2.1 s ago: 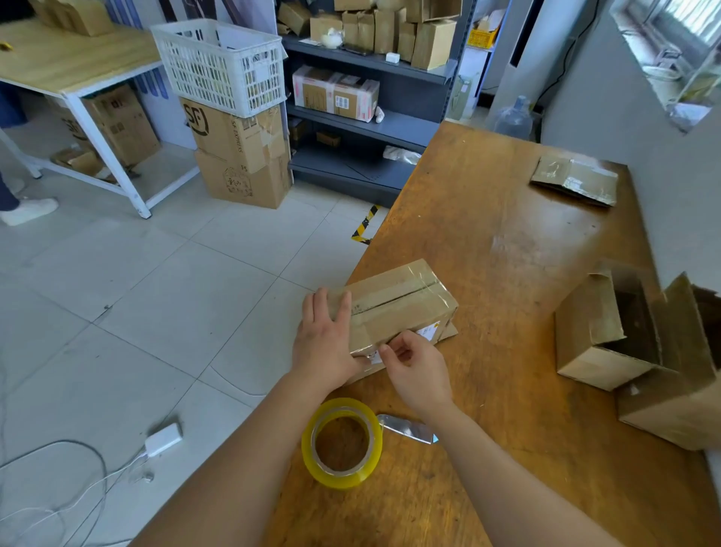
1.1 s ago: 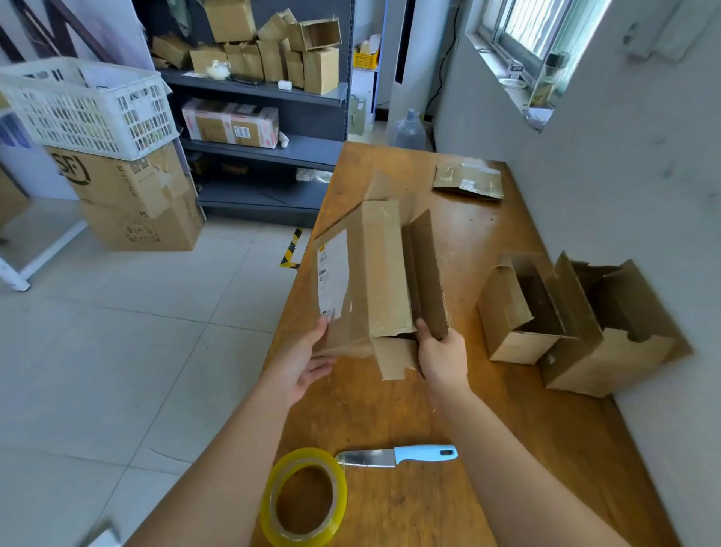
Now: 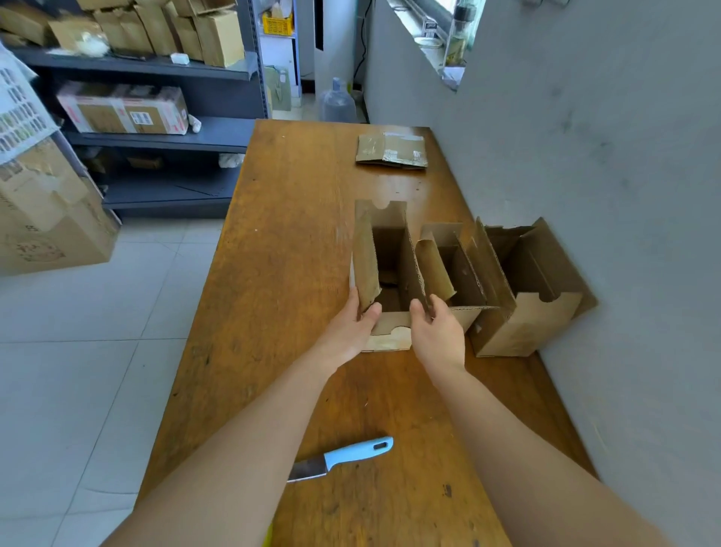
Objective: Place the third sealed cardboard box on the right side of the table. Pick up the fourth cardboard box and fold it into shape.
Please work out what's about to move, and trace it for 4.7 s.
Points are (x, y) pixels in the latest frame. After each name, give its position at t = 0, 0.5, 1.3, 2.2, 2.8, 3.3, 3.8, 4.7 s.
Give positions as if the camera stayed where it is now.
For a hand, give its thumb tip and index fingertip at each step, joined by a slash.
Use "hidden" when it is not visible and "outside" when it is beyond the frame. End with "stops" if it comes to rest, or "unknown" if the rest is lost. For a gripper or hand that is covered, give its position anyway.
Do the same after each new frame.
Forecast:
small cardboard box with white label strip: (391, 151) (391, 151) (391, 151) (391, 151) (391, 151) (391, 151) (391, 151) (327, 153)
left hand: (380, 302)/(353, 284) (272, 365)/(268, 341) outside (33, 125)/(43, 116) (211, 85)/(221, 85) (314, 106)/(321, 106) (367, 136)/(376, 130) (304, 142)/(308, 143)
right hand: (416, 298)/(432, 289) (351, 390)/(365, 375) outside (127, 169)/(148, 146) (261, 125)/(276, 116) (336, 131)/(353, 128) (369, 153)/(382, 162) (330, 153)/(345, 165)

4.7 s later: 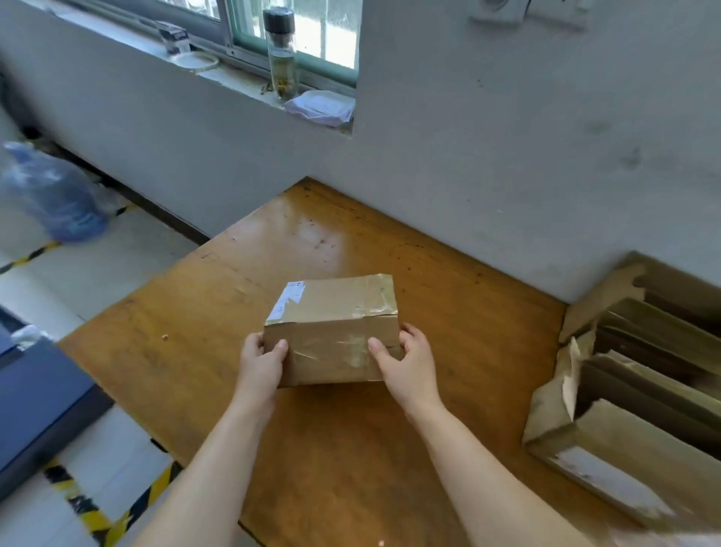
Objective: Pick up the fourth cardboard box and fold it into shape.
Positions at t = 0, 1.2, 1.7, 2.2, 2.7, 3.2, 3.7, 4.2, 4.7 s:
small cardboard box with white label strip: (332, 329) outside outside outside outside outside outside outside outside
left hand: (282, 341)/(280, 334) outside outside outside outside outside outside outside outside
right hand: (372, 336)/(384, 328) outside outside outside outside outside outside outside outside

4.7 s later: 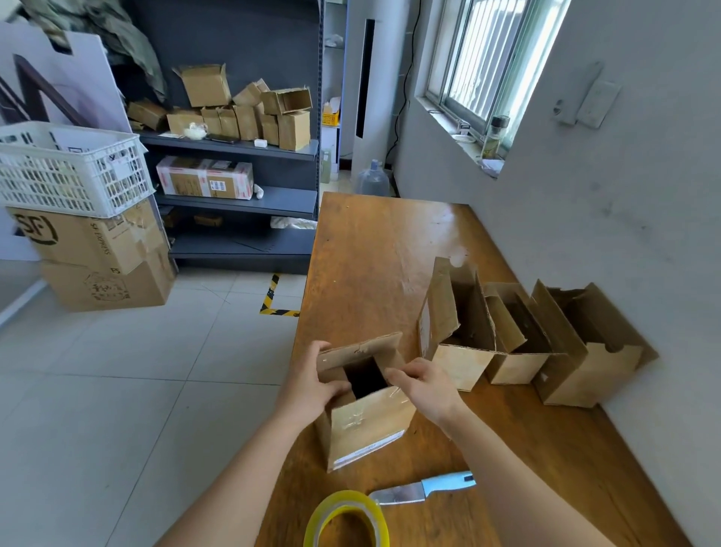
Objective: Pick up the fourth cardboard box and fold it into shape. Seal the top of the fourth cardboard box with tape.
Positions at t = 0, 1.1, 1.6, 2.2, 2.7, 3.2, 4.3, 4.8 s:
small cardboard box with white label strip: (364, 403) (356, 419) (362, 417) (359, 429) stops
yellow tape roll: (347, 528) (347, 528) (347, 528) outside (358, 534) (363, 434) (369, 378) (367, 377)
left hand: (350, 380)/(334, 343) (318, 391)/(329, 377) (334, 408)/(323, 365) (332, 474)/(343, 464) (329, 462)/(346, 469) (329, 395)/(332, 412) (307, 379)/(324, 361) (321, 371)/(325, 379)
right hand: (386, 369)/(387, 372) (386, 379)/(395, 365) (427, 394)/(424, 398) (368, 530)/(378, 509) (352, 519)/(375, 486) (342, 458)/(363, 412) (342, 393)/(338, 343) (340, 391)/(330, 337)

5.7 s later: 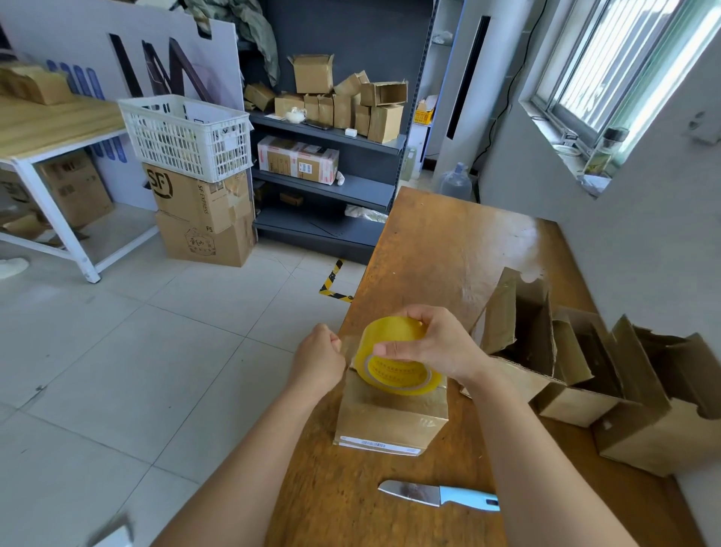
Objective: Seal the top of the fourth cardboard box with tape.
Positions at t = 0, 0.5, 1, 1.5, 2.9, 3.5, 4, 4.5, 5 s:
small cardboard box with white label strip: (391, 412) (391, 412) (391, 412) (396, 414) (403, 402) (407, 402) (409, 401) (398, 391) (374, 371)
yellow tape roll: (399, 356) (410, 363) (405, 364) (404, 363) (493, 397) (497, 430) (482, 445) (444, 472) (387, 471)
left hand: (332, 337)/(334, 343) (331, 351)/(335, 356) (345, 363)/(351, 371) (348, 350)/(350, 374) (371, 340)/(369, 345) (370, 338)/(369, 345) (372, 338)/(373, 342) (387, 364)/(355, 333) (399, 387)/(383, 344)
right hand: (372, 351)/(389, 336) (364, 345)/(385, 316) (360, 342)/(376, 317) (359, 339)/(378, 317) (457, 342)/(479, 368) (464, 369)/(482, 398) (454, 381)/(461, 400) (424, 394)/(434, 399) (396, 410)/(407, 394)

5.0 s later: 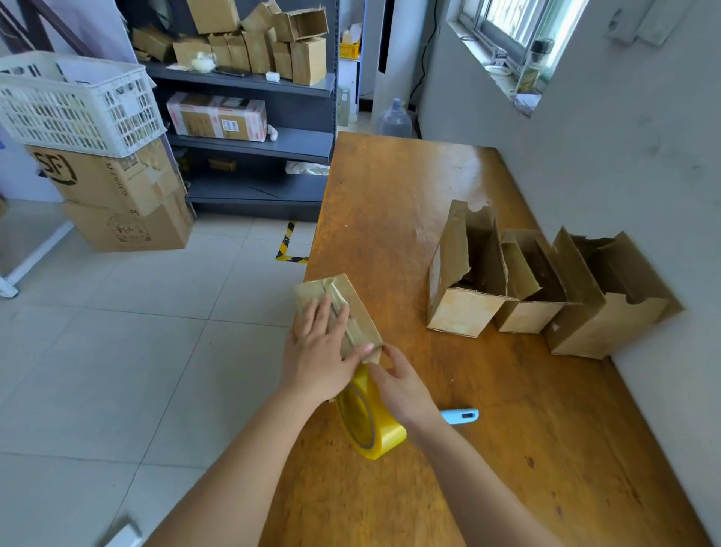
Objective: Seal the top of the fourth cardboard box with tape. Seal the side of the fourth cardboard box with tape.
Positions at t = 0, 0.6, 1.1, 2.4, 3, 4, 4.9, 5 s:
small cardboard box with white label strip: (338, 327) (342, 324) (345, 334) (345, 334) (345, 334) (358, 329) (356, 326) (351, 322)
yellow tape roll: (368, 415) (354, 424) (353, 421) (342, 423) (345, 423) (334, 423) (304, 440) (306, 431)
knife with blue handle: (453, 416) (453, 416) (453, 416) (377, 357) (404, 375) (401, 426) stops
left hand: (367, 336)/(345, 298) (365, 360)/(349, 294) (345, 366)/(336, 346) (351, 376)/(329, 362) (356, 374)/(329, 349) (335, 373)/(329, 364) (314, 378)/(323, 378) (319, 370)/(326, 369)
right hand: (367, 359)/(376, 341) (357, 379)/(360, 387) (345, 402)/(356, 388) (369, 358)/(363, 348) (413, 405)/(403, 398) (352, 357)/(362, 333) (344, 369)/(342, 332) (336, 359)/(337, 330)

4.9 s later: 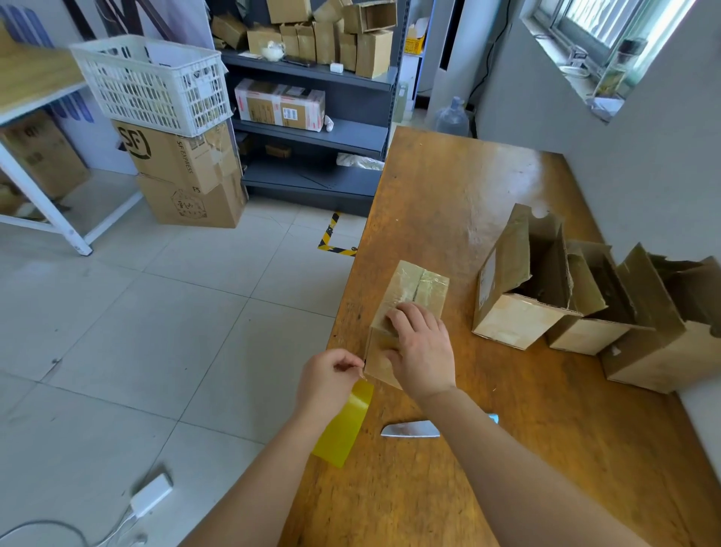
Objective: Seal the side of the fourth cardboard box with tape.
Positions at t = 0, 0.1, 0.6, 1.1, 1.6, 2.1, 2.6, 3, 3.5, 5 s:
yellow tape roll: (344, 423) (347, 414) (381, 368) (414, 315) (435, 312) (483, 349) (473, 347) (459, 354) (452, 356) (390, 396)
left hand: (359, 364)/(367, 366) (365, 357)/(372, 357) (370, 307)/(376, 306) (379, 298)/(377, 281) (400, 288)/(404, 292) (363, 297)/(366, 310) (360, 301)/(364, 312) (361, 313)/(367, 321) (378, 295)/(376, 294) (390, 326)/(388, 276)
right hand: (387, 360)/(390, 323) (381, 350)/(386, 321) (374, 354)/(398, 297) (397, 317)/(410, 280) (416, 311)/(435, 280) (449, 298)/(475, 321) (441, 299)/(459, 317) (435, 310)/(445, 325) (436, 313)/(448, 333) (379, 359)/(375, 373)

